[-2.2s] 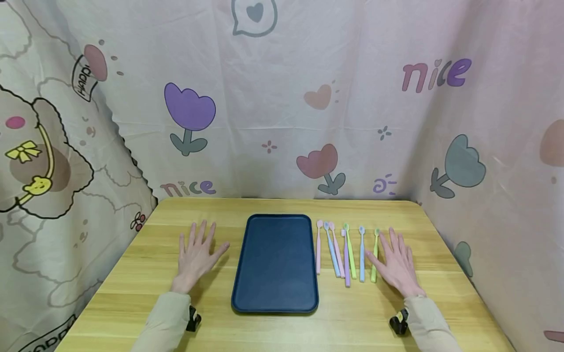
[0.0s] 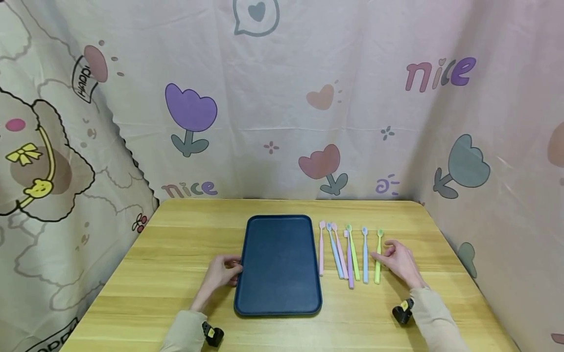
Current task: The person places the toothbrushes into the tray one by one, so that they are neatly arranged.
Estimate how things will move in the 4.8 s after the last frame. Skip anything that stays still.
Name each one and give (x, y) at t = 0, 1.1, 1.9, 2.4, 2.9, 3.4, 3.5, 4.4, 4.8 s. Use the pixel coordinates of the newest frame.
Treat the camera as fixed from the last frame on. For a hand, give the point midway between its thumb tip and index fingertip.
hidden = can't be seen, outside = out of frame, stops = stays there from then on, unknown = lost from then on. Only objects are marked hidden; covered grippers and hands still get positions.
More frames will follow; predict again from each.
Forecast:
green toothbrush: (379, 256) (380, 256) (374, 250) (348, 250) (313, 253) (285, 252) (280, 253) (262, 255) (260, 256)
right hand: (376, 251) (377, 256) (369, 249) (342, 247) (306, 251) (276, 253) (272, 254) (254, 257) (252, 258)

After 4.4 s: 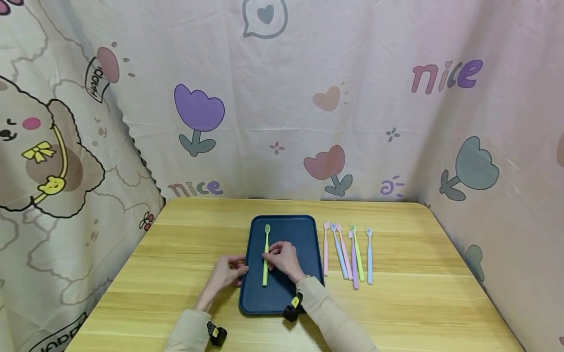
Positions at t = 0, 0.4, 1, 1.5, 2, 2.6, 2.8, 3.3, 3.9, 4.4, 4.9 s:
right hand: (258, 256) (257, 257) (256, 260) (254, 260) (253, 261) (291, 256) (315, 255) (364, 254) (365, 256) (365, 259) (367, 261)

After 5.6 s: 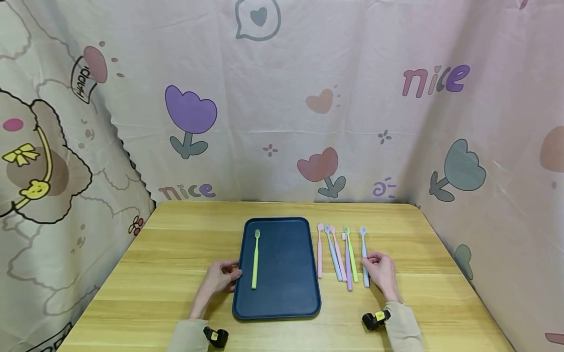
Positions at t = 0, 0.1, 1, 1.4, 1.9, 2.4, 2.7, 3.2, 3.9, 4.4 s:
light blue toothbrush: (365, 257) (365, 257) (360, 256) (354, 252) (339, 250) (322, 247) (309, 248) (293, 251) (277, 254) (270, 257)
right hand: (361, 262) (361, 262) (356, 261) (350, 258) (334, 254) (317, 251) (305, 251) (286, 256) (270, 259) (264, 261)

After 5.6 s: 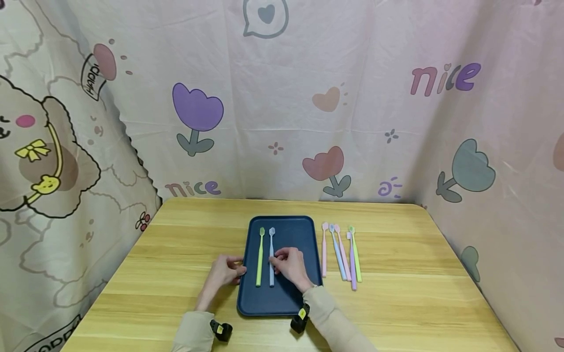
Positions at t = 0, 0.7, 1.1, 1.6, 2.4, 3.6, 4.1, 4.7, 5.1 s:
right hand: (265, 260) (264, 262) (263, 263) (261, 263) (260, 263) (279, 258) (336, 249) (353, 254) (354, 255)

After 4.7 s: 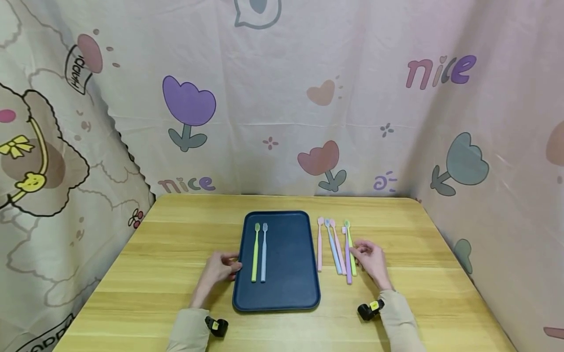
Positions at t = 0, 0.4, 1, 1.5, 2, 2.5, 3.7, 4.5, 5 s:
green toothbrush: (351, 248) (352, 248) (353, 248) (352, 248) (353, 247) (353, 247) (343, 239) (313, 240) (300, 243)
right hand: (348, 249) (349, 250) (348, 251) (348, 251) (349, 252) (351, 253) (340, 242) (308, 246) (294, 249)

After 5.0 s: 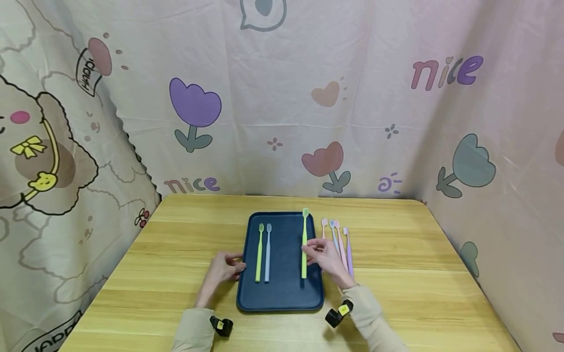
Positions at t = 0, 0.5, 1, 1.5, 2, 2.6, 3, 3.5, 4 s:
green toothbrush: (304, 243) (294, 248) (287, 250) (282, 251) (279, 252) stops
right hand: (298, 249) (286, 255) (279, 256) (273, 257) (272, 259) (273, 259) (271, 260) (269, 259) (294, 253)

